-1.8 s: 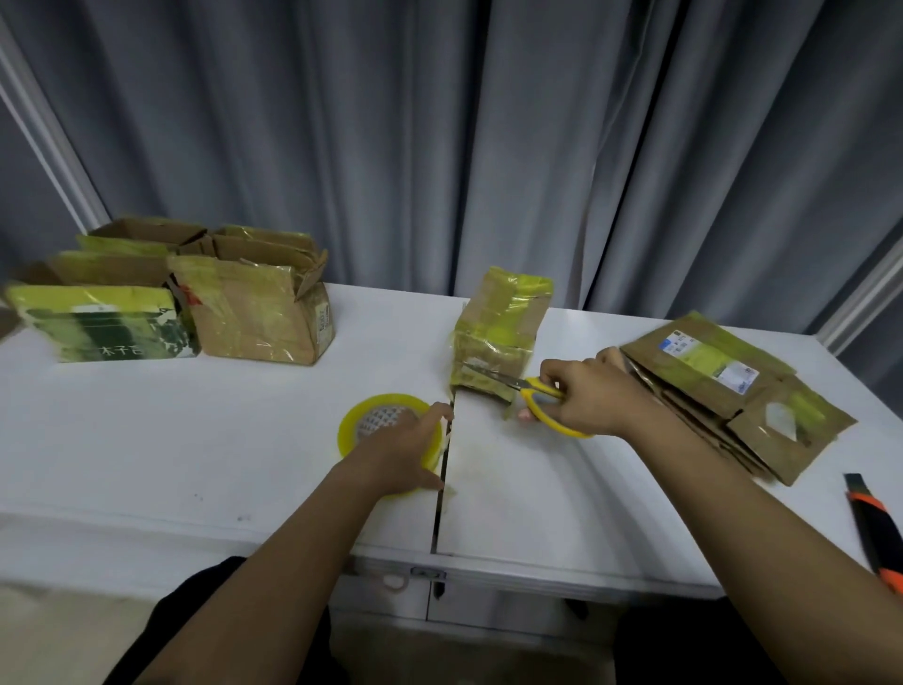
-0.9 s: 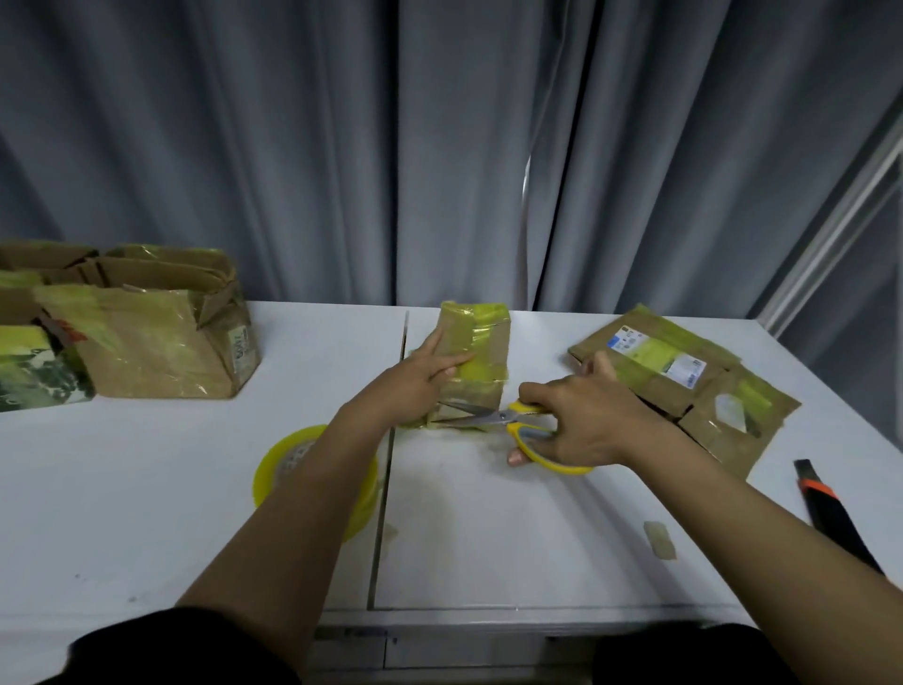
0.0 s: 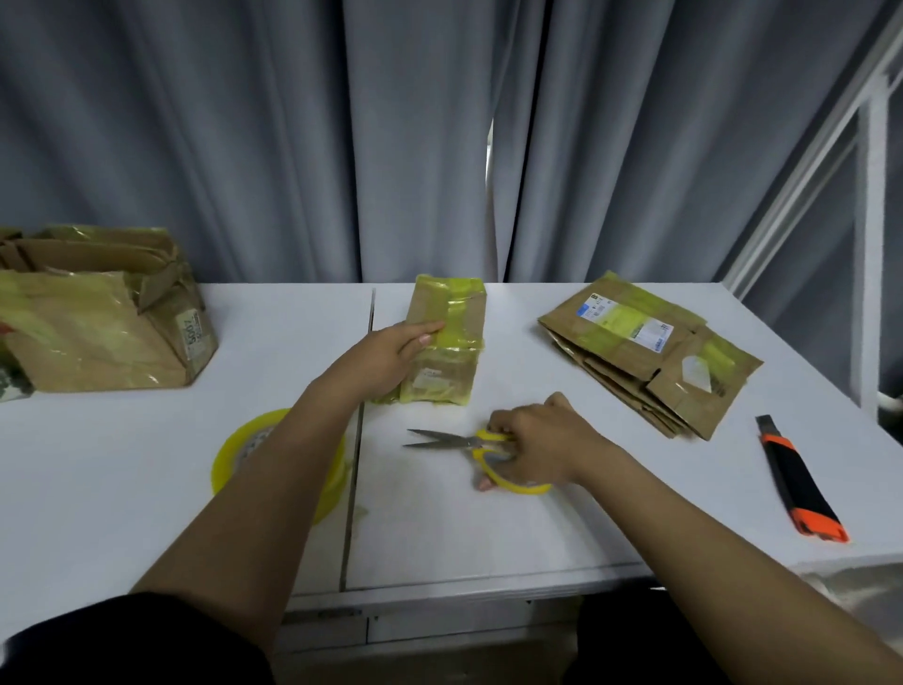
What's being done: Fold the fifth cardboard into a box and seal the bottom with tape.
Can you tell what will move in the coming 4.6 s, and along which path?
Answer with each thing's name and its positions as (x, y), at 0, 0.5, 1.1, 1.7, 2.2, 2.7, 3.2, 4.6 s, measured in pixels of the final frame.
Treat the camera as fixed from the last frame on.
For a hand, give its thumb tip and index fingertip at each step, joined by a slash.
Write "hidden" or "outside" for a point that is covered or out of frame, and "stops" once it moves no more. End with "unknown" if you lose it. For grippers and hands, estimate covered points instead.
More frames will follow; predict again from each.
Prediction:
small cardboard box with white label: (443, 340) (455, 339) (410, 339) (394, 351) (412, 332) (396, 312) (427, 305) (378, 297)
left hand: (427, 331)/(443, 319) (454, 385)/(465, 322) (387, 288)/(410, 305) (409, 340)/(383, 310) (420, 360)/(358, 269) (389, 312)/(375, 284) (405, 325)/(384, 269) (367, 338)/(319, 296)
right hand: (477, 470)/(506, 443) (468, 388)/(467, 317) (441, 341)/(426, 304) (426, 342)/(408, 304) (431, 346)/(434, 298) (437, 356)/(447, 289) (421, 326)/(466, 278) (437, 342)/(449, 313)

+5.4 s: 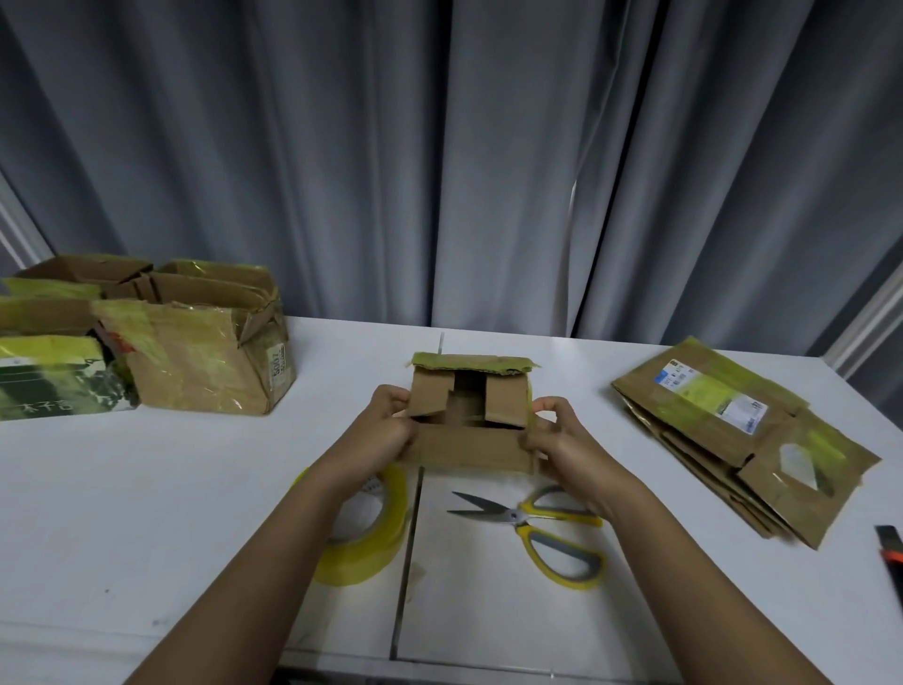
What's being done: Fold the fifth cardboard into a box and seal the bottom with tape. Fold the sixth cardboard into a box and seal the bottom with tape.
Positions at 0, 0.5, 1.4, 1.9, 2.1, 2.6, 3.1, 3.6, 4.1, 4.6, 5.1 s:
small cardboard box with white label: (470, 412) (473, 415) (460, 384) (380, 366) (382, 351) (343, 322) stops
Maybelline cardboard box: (742, 431) (742, 431) (742, 431) (742, 431) (742, 431) (742, 431) (742, 431) (742, 431) (693, 413) (663, 373) (515, 358)
left hand: (413, 426)/(421, 398) (474, 414)/(414, 401) (394, 348)/(396, 378) (291, 319)/(303, 358) (295, 303)/(302, 307) (249, 280)/(254, 271) (447, 345)/(451, 317) (650, 481)/(657, 463) (674, 484)/(690, 474) (624, 360)/(544, 323) (471, 354)/(430, 309)
right hand: (521, 441)/(522, 414) (475, 418)/(529, 402) (502, 359)/(498, 376) (415, 324)/(416, 351) (406, 307)/(406, 333) (368, 271)/(361, 298) (563, 399)/(567, 365) (730, 489)/(766, 453) (765, 483)/(766, 481) (839, 399)/(806, 376) (652, 373)/(639, 410)

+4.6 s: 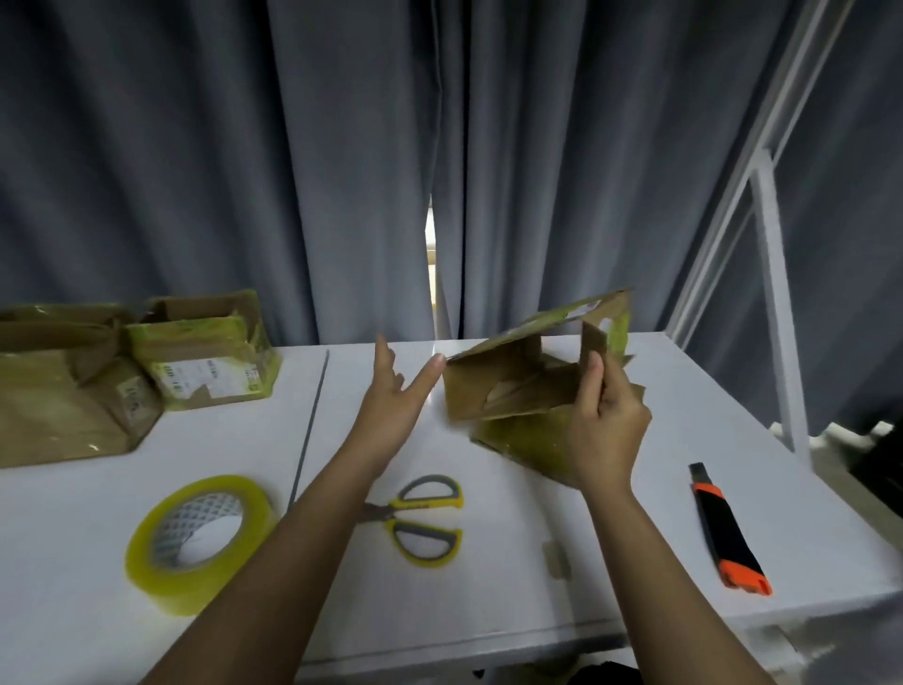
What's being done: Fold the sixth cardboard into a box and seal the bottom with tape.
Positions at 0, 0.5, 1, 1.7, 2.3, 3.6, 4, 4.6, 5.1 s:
Maybelline cardboard box: (536, 360) (395, 364) (364, 385) (372, 386) (376, 411) (370, 416) (379, 482) (370, 493) (366, 498)
left hand: (437, 351)/(379, 327) (306, 363)/(267, 326) (252, 385)/(236, 347) (259, 404)/(241, 360) (252, 431)/(224, 382) (158, 411)/(155, 392) (195, 455)/(220, 433) (183, 477)/(193, 462) (134, 501)/(238, 459)
right hand: (601, 361)/(584, 346) (456, 359)/(441, 393) (395, 420)/(400, 368) (493, 471)/(495, 431) (489, 531)/(478, 517) (432, 398)/(421, 397) (431, 440)/(437, 391) (376, 530)/(394, 505) (379, 552)/(385, 505)

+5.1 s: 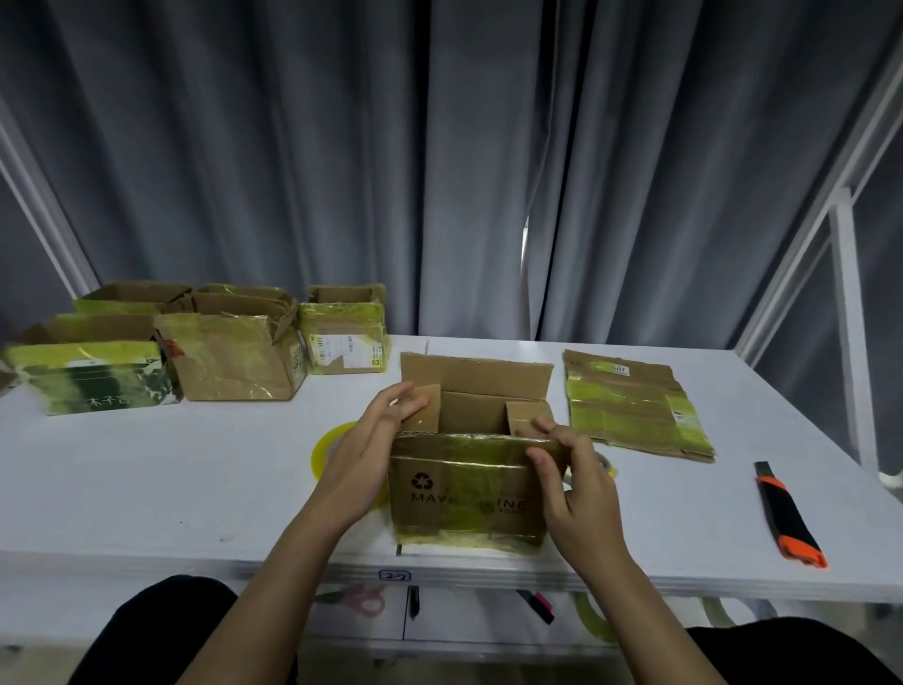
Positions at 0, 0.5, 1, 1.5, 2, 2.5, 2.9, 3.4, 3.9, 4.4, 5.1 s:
yellow tape roll: (336, 455) (336, 455) (336, 455) (336, 455) (336, 455) (336, 455) (336, 455) (363, 463) (323, 426) (350, 353) (371, 337)
Maybelline cardboard box: (471, 455) (472, 457) (469, 472) (470, 471) (469, 450) (466, 424) (464, 426) (458, 431) (453, 437) (465, 453) (465, 453)
left hand: (392, 396)/(433, 387) (423, 408)/(391, 364) (419, 411)/(393, 360) (416, 397)/(410, 393) (416, 371)/(411, 371) (419, 358)/(409, 355) (417, 366)/(402, 354) (364, 455)/(358, 419) (350, 440)/(332, 425) (377, 392)/(360, 363) (405, 388)/(392, 354)
right hand: (535, 451)/(535, 425) (540, 435)/(593, 378) (533, 426)/(522, 407) (534, 427)/(535, 399) (528, 384)/(524, 374) (524, 371)/(522, 360) (524, 360)/(531, 338) (476, 392)/(469, 371) (472, 390)/(468, 364) (468, 347)/(465, 313) (417, 342)/(416, 313)

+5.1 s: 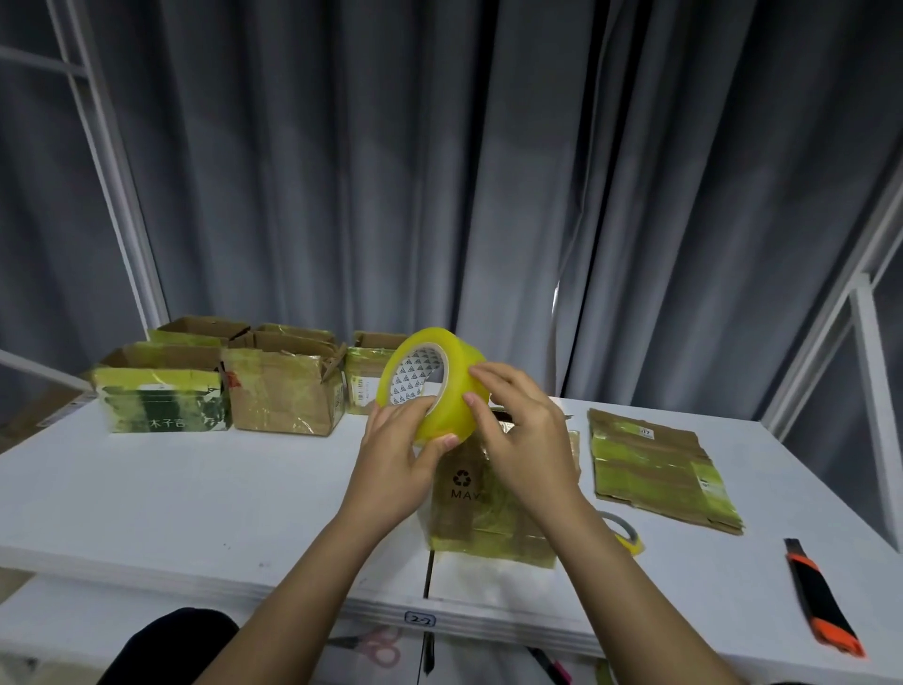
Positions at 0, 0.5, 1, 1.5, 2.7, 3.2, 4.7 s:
yellow tape roll: (433, 386) (449, 388) (452, 398) (450, 437) (461, 617) (604, 629) (567, 399)
Maybelline cardboard box: (494, 497) (494, 497) (494, 497) (494, 497) (494, 497) (494, 497) (502, 480)
left hand: (455, 433)/(442, 401) (473, 436)/(464, 406) (477, 421)/(464, 400) (472, 457)/(469, 414) (517, 456)/(499, 462) (600, 472)/(592, 479) (455, 397)/(454, 409)
right hand: (470, 392)/(469, 367) (505, 370)/(493, 346) (494, 370)/(490, 334) (463, 356)/(459, 362) (531, 466)/(559, 385) (581, 576)/(601, 538) (516, 364)/(516, 371)

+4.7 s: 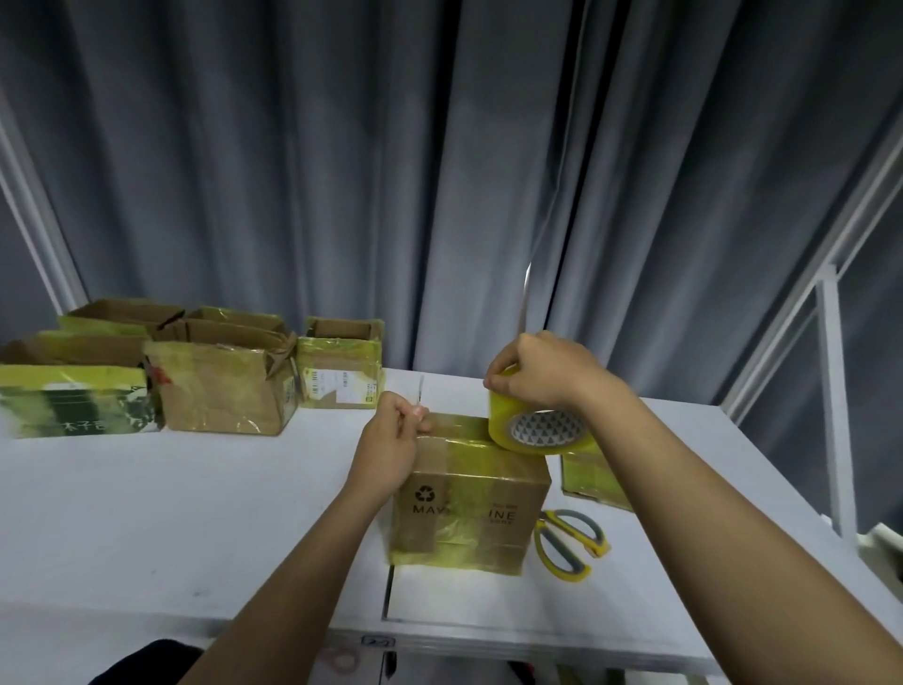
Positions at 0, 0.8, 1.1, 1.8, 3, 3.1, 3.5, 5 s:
yellow tape roll: (540, 417) (516, 411) (505, 409) (498, 405) (495, 407) (496, 405) (501, 398) (598, 482)
left hand: (417, 404)/(415, 418) (391, 413)/(386, 426) (391, 422)/(378, 432) (387, 432)/(387, 438) (389, 435)/(427, 453) (396, 418)/(385, 410) (474, 482)/(443, 384) (465, 490)/(450, 391)
right hand: (484, 372)/(484, 377) (454, 385)/(463, 380) (447, 381)/(467, 372) (461, 353)/(485, 360) (461, 357)/(485, 363) (461, 355)/(484, 360) (504, 350)/(500, 358) (538, 436)/(568, 444)

